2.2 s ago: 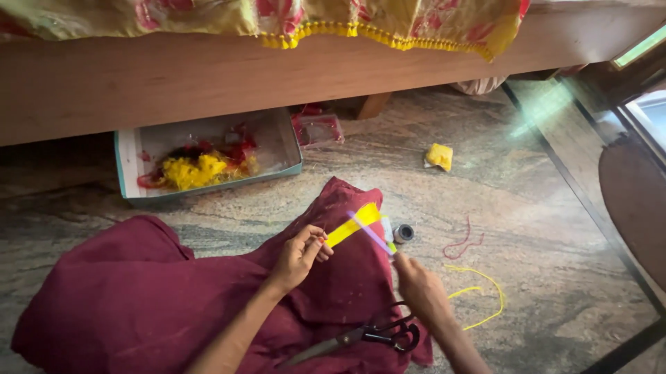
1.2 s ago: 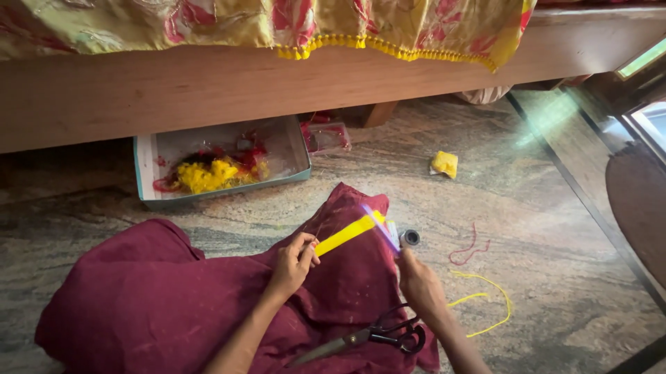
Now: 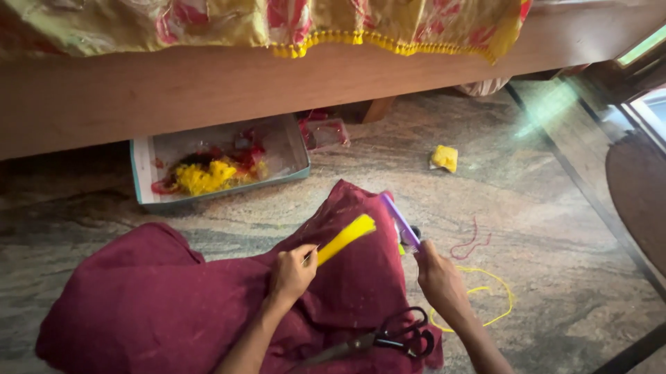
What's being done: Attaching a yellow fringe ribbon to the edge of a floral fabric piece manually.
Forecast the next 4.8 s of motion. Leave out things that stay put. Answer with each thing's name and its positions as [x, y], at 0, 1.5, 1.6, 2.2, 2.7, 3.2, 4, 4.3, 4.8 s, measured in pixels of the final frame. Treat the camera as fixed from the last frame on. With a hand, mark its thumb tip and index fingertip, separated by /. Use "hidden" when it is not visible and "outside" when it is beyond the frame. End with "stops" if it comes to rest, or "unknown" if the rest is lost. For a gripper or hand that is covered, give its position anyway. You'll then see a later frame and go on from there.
yellow tassel thread bundle: [346, 238] [286, 162] [280, 162] [278, 142] [277, 141] [264, 142] [265, 134] [267, 123] [282, 120]
purple comb: [402, 222] [364, 172] stops
left hand: [315, 249]/[314, 243] [251, 67]/[253, 74] [250, 68]/[254, 73] [255, 72]/[252, 71] [252, 72]/[250, 69] [240, 58]/[251, 64] [254, 73]/[259, 74] [263, 74]/[268, 73] [281, 76]/[280, 54]
right hand: [414, 260]/[416, 254] [279, 123]/[275, 116] [269, 123]/[265, 120] [270, 101]/[269, 96] [271, 103]/[269, 95] [263, 98]/[263, 95] [280, 99]/[286, 88] [274, 54]/[276, 54] [288, 48]/[292, 45]

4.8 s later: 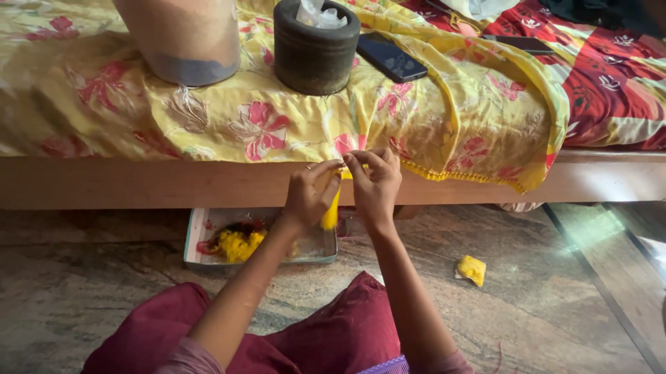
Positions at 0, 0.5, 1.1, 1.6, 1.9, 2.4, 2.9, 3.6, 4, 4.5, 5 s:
yellow tassel thread bundle: [331, 210] [329, 203] [326, 205] [334, 184] [340, 164] [365, 114] [362, 185] [329, 182] [335, 205] [320, 201] [332, 201]
purple comb: [387, 367] [387, 367] [387, 367] [387, 367] [387, 367] [387, 367] [387, 367] [387, 367] [387, 367] [387, 367] [352, 333]
left hand: [337, 175]/[339, 158] [332, 167]/[341, 163] [329, 165]/[340, 163] [322, 165]/[339, 163] [326, 165]/[342, 164] [333, 166]/[342, 163] [327, 166]/[318, 153] [327, 175]/[315, 175] [325, 173]/[332, 174] [336, 171]/[340, 177] [335, 168]/[341, 173]
right hand: [346, 157]/[349, 154] [340, 142]/[335, 137] [341, 136]/[336, 134] [368, 99]/[362, 98] [392, 57]/[385, 58] [417, 27]/[412, 31] [427, 166]/[417, 179] [335, 165]/[326, 170] [337, 178]/[327, 179] [340, 209]/[343, 197] [374, 341]/[374, 340]

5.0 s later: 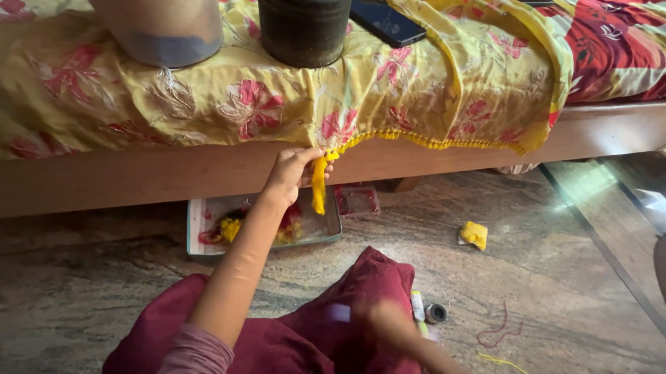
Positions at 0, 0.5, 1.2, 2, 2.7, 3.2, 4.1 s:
yellow tassel thread bundle: [318, 185] [316, 186] [314, 182] [312, 193] [317, 180] [309, 196] [318, 177]
purple comb: [349, 315] [373, 176] [390, 200] [329, 350] stops
left hand: [318, 150]/[326, 155] [314, 149]/[321, 153] [320, 153]/[323, 162] [320, 168]/[328, 170] [316, 152]/[321, 161] [321, 161]/[320, 162] [317, 165]/[317, 170]
right hand: [372, 318]/[372, 317] [343, 178]/[334, 169] [345, 168]/[336, 176] [336, 209]/[328, 199] [321, 163]/[310, 163] [326, 176]/[330, 161] [196, 102]/[191, 104]

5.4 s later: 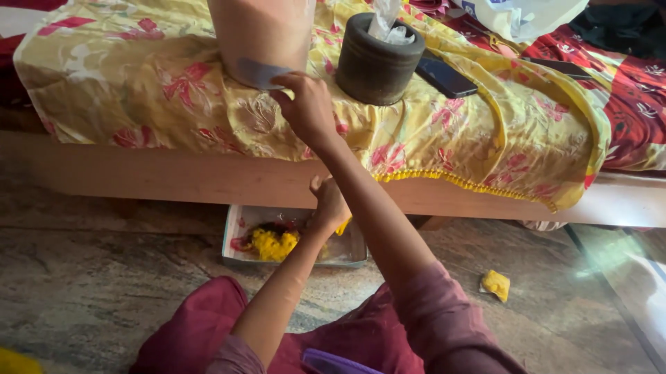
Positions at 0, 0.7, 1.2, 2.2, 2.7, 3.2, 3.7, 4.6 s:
yellow tassel thread bundle: [342, 225] [347, 213] [350, 202] [343, 210] stops
thin white thread: [262, 99] [297, 179] [341, 217] [500, 354] [523, 336] [405, 225] [357, 180] [358, 182]
left hand: [361, 190]/[356, 184] [348, 181]/[353, 186] [358, 183]/[355, 187] stops
right hand: [279, 90]/[277, 80] [314, 210]/[318, 208] unknown

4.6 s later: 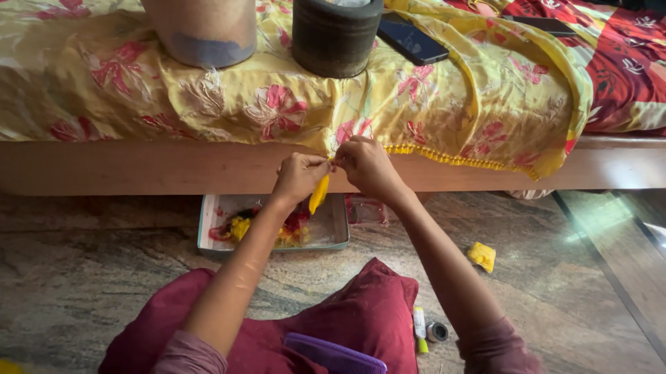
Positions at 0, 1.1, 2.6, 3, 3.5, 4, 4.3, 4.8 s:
yellow tassel thread bundle: [319, 192] hidden [315, 176] stops
right hand: [341, 158]/[340, 160] [301, 144]/[305, 142] [310, 141]/[315, 144] [337, 156]/[333, 150] [341, 168]/[339, 163] [305, 143]/[310, 142] stops

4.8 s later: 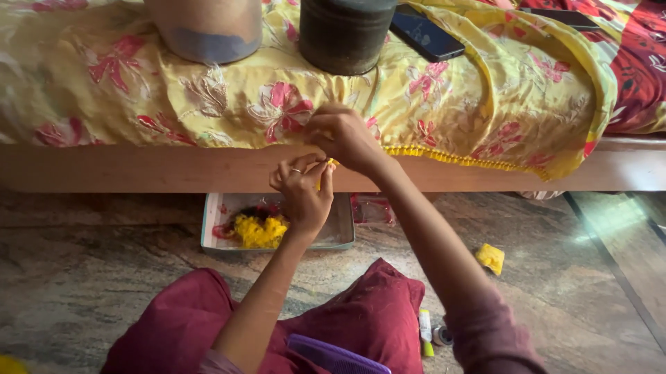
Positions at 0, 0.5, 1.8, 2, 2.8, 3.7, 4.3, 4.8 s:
yellow tassel thread bundle: [321, 181] [333, 200] [328, 176] [333, 199] [334, 202] [342, 198] [345, 200] [339, 194]
thin white thread: hidden [334, 168] [342, 175] [343, 176] [347, 171] [352, 165] [357, 165] [348, 166]
left hand: [331, 167]/[330, 167] [331, 169]/[334, 166] [345, 167]/[334, 163] [335, 164]/[331, 164] [341, 169]/[335, 168] [346, 169]/[345, 168] [354, 179]/[357, 166] [348, 160]/[345, 158]
right hand: [309, 146]/[310, 141] [340, 173]/[338, 164] [347, 189]/[334, 179] [354, 188]/[349, 175] [358, 173]/[358, 168] [359, 160]/[355, 165] [362, 164]/[355, 163] [362, 170]/[359, 168]

